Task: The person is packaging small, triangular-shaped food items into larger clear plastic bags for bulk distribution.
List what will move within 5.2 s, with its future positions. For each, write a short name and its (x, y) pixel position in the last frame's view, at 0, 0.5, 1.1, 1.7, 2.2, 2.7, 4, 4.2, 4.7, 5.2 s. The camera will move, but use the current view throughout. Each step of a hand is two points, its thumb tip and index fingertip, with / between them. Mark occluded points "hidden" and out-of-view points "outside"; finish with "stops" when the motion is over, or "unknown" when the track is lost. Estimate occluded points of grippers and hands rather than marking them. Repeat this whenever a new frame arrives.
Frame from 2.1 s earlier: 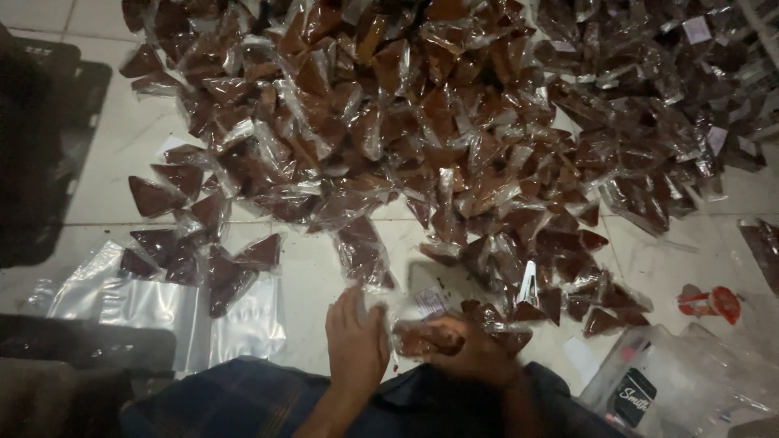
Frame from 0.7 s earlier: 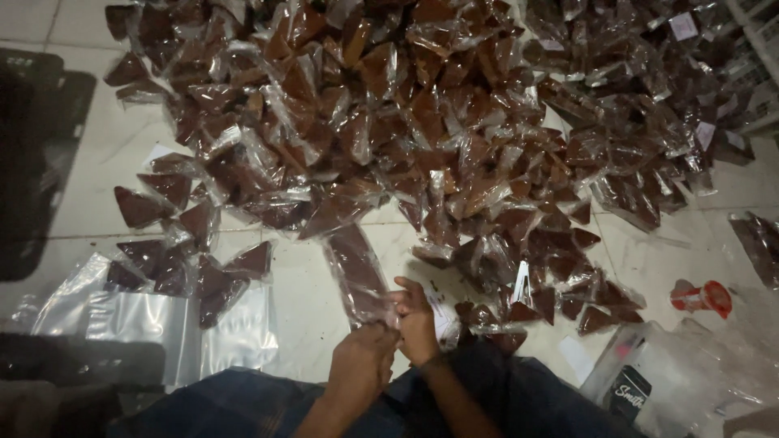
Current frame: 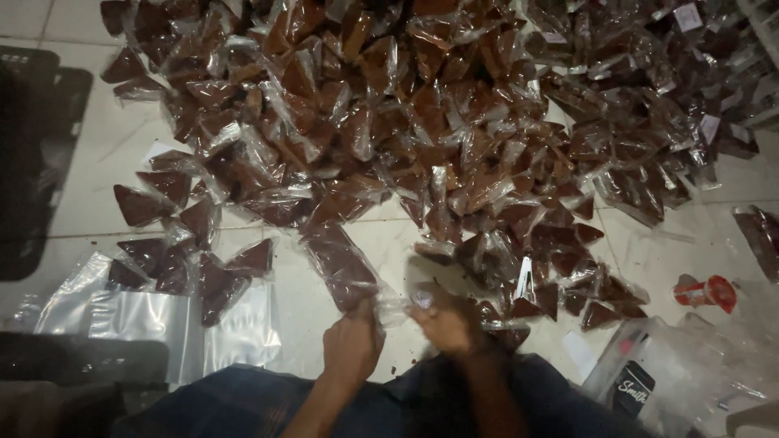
white printed label: (422, 298) (430, 294) (382, 327) (378, 314) (366, 299) (350, 291) (353, 290) (350, 272) (348, 255) (346, 256)
left hand: (377, 323)/(368, 300) (383, 328)/(383, 317) (400, 370)/(417, 344) (404, 349)/(407, 322) (415, 356)/(413, 360) (333, 267)/(324, 244) (349, 277)/(327, 242) (351, 274)/(325, 243) (367, 291)/(339, 255) (375, 284)/(347, 244)
right hand: (412, 313)/(426, 314) (450, 316)/(453, 297) (401, 338)/(401, 329) (415, 319)/(408, 316) (370, 305)/(382, 284) (353, 297)/(377, 292) (399, 340)/(386, 290) (367, 307)/(373, 294) (381, 283)/(366, 291) (485, 205)/(478, 182)

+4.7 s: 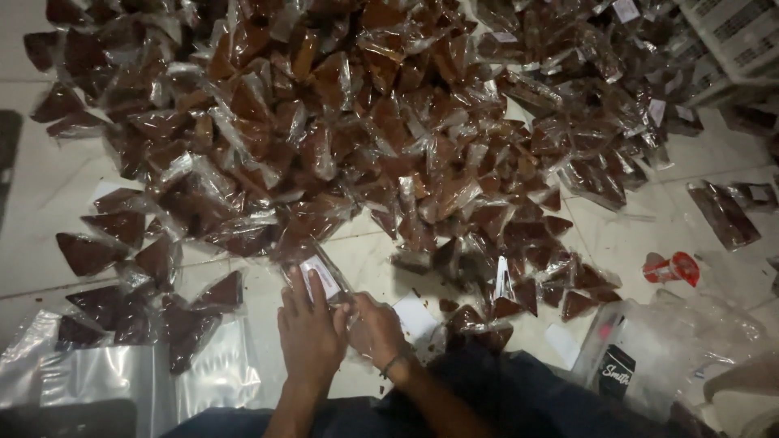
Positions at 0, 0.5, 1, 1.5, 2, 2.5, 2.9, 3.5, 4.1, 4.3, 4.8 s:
clear bag filled with brown triangles: (326, 286) (322, 290) (303, 281) (303, 281) (303, 281) (303, 281) (303, 281) (315, 293) (317, 289) (316, 289) (324, 292)
white printed label: (319, 277) (317, 279) (298, 277) (298, 277) (298, 277) (298, 277) (298, 277) (310, 286) (312, 281) (312, 280) (320, 282)
wrapped brown triangle: hidden (451, 200) (345, 262) (345, 262) (358, 261) (357, 276) (341, 295) (371, 280) (406, 302) (402, 360) (374, 340)
wrapped brown triangle: hidden hidden hidden (294, 285) (314, 292) (316, 295) (329, 296) (362, 284) (399, 302) (394, 363) (366, 342)
left hand: (345, 308)/(312, 275) (352, 301)/(318, 264) (345, 287)/(336, 260) (260, 274)/(287, 256) (271, 280)/(305, 257) (274, 282)/(309, 257) (307, 297)/(317, 265) (358, 369)/(360, 324) (360, 379)/(364, 377) (355, 379)/(364, 357) (384, 381)/(390, 355)
right hand: (358, 299)/(344, 309) (452, 209)/(443, 187) (372, 171)/(375, 146) (347, 240)/(354, 232) (362, 281)/(368, 243) (353, 290)/(352, 263) (334, 306)/(334, 273) (366, 282)/(354, 275) (397, 323)/(401, 282) (414, 371)/(414, 334) (379, 359)/(384, 341)

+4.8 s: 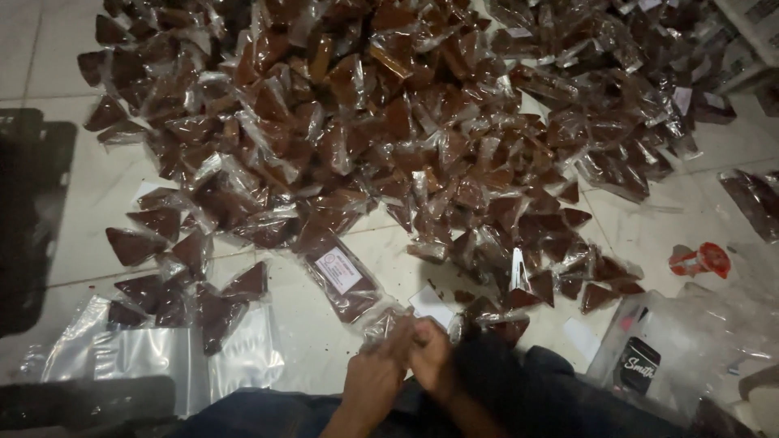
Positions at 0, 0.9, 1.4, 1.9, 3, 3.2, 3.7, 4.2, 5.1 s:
clear bag filled with brown triangles: (343, 280) (366, 290) (403, 357) (397, 346) (404, 327) (406, 327) (406, 336) (407, 318) (411, 325)
left hand: (402, 366)/(407, 341) (353, 312)/(336, 259) (404, 317)/(410, 290) (387, 299)/(400, 302) (403, 321)/(403, 321) (403, 322)/(405, 319) (429, 357)/(430, 308) (419, 312)/(415, 321) (415, 308)/(404, 291)
right hand: (397, 346)/(402, 328) (419, 303)/(419, 300) (458, 351)/(425, 339) (452, 294)/(448, 293) (453, 312)/(435, 303) (439, 302)/(422, 284) (427, 351)/(433, 343) (414, 311)/(415, 307) (429, 304)/(425, 301)

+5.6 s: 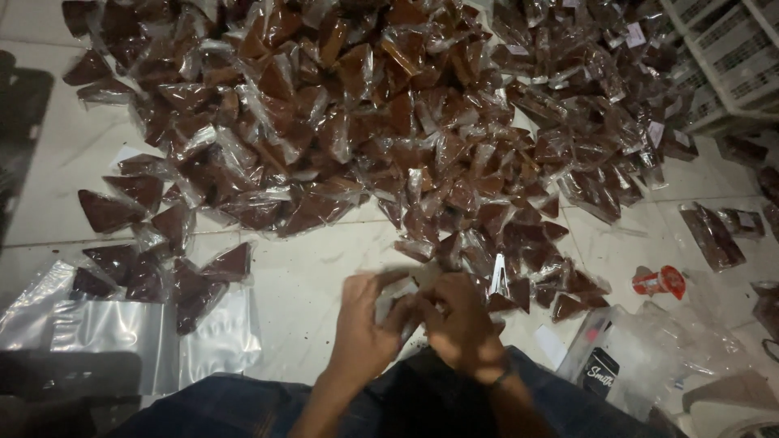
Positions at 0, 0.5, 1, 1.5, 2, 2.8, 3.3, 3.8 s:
clear bag filled with brown triangles: (403, 311) (395, 312) (409, 317) (413, 318) (409, 321) (407, 324) (438, 307) hidden
white printed label: hidden hidden hidden hidden hidden (399, 344) (433, 319) hidden
metal stapler: (498, 276) (500, 270) (475, 285) (442, 288) (433, 287) hidden hidden hidden
left hand: (408, 305)/(406, 287) (392, 294)/(398, 305) (423, 306)/(420, 312) (428, 308)/(428, 308) (416, 317)/(415, 319) (393, 365)/(377, 328) (347, 331)/(354, 318) (174, 366)/(163, 363)
right hand: (407, 307)/(420, 313) (488, 276)/(510, 267) (485, 247)/(477, 267) (464, 261)/(446, 272) (422, 267)/(430, 270) (414, 330)/(422, 335) (416, 256)/(413, 242) (493, 341)/(486, 331)

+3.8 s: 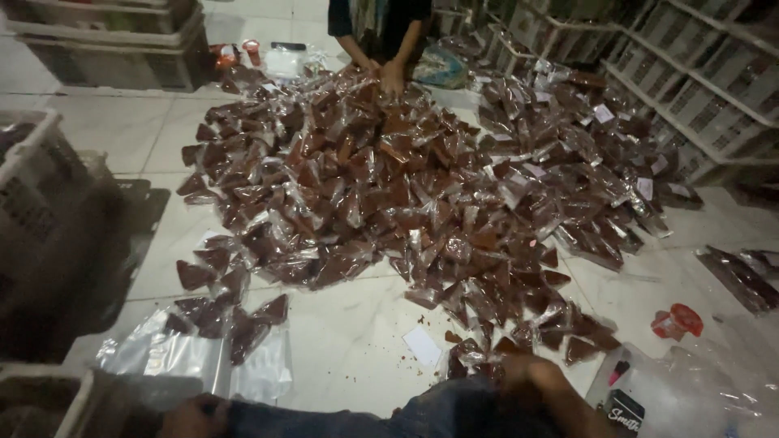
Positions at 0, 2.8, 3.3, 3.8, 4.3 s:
empty clear plastic bag: hidden (150, 364) (190, 346) (321, 345) (365, 355)
left hand: (227, 407)/(219, 407) outside/(193, 437) (266, 370)/(261, 369) (327, 365)/(328, 347) (370, 381)/(355, 369)
right hand: (505, 387)/(500, 379) outside (426, 372)/(434, 370) (401, 348)/(390, 343) (405, 360)/(405, 357)

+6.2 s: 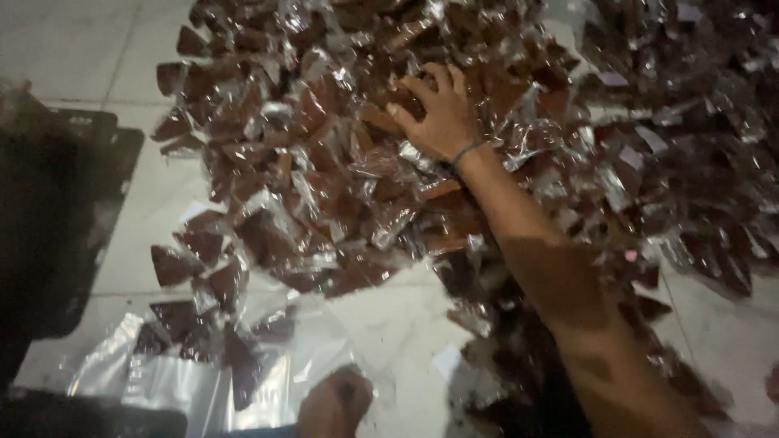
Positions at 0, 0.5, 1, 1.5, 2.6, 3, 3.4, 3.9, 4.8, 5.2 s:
empty clear plastic bag: (310, 353) (312, 368) (327, 381) (323, 383) (291, 397) (294, 385) (300, 382) (303, 373) (311, 373) (310, 373)
white paper slip: (448, 361) (448, 361) (447, 370) (430, 359) (234, 320) hidden hidden hidden hidden hidden
wrapped brown triangle: hidden (347, 315) (347, 315) (347, 315) (347, 315) (347, 315) (347, 315) (347, 315) (409, 358) (404, 355)
wrapped brown triangle: hidden (379, 338) (379, 338) (379, 338) (379, 338) (379, 338) (379, 348) (380, 376) stops
left hand: (366, 394)/(360, 390) outside/(339, 429) (357, 429)/(361, 410) (363, 418)/(359, 411) (363, 422)/(362, 407) (342, 426)/(348, 390) (345, 416)/(349, 388) (347, 412)/(353, 386) (353, 424)/(365, 391) (355, 426)/(368, 390)
right hand: (391, 112)/(404, 85) (461, 277)/(453, 265) (455, 378)/(454, 371) (455, 365)/(449, 341) (217, 345)/(224, 311) (339, 319)/(339, 302) (379, 373)/(379, 337) (393, 334)/(393, 325) (412, 379)/(412, 354) (406, 377)/(400, 366)

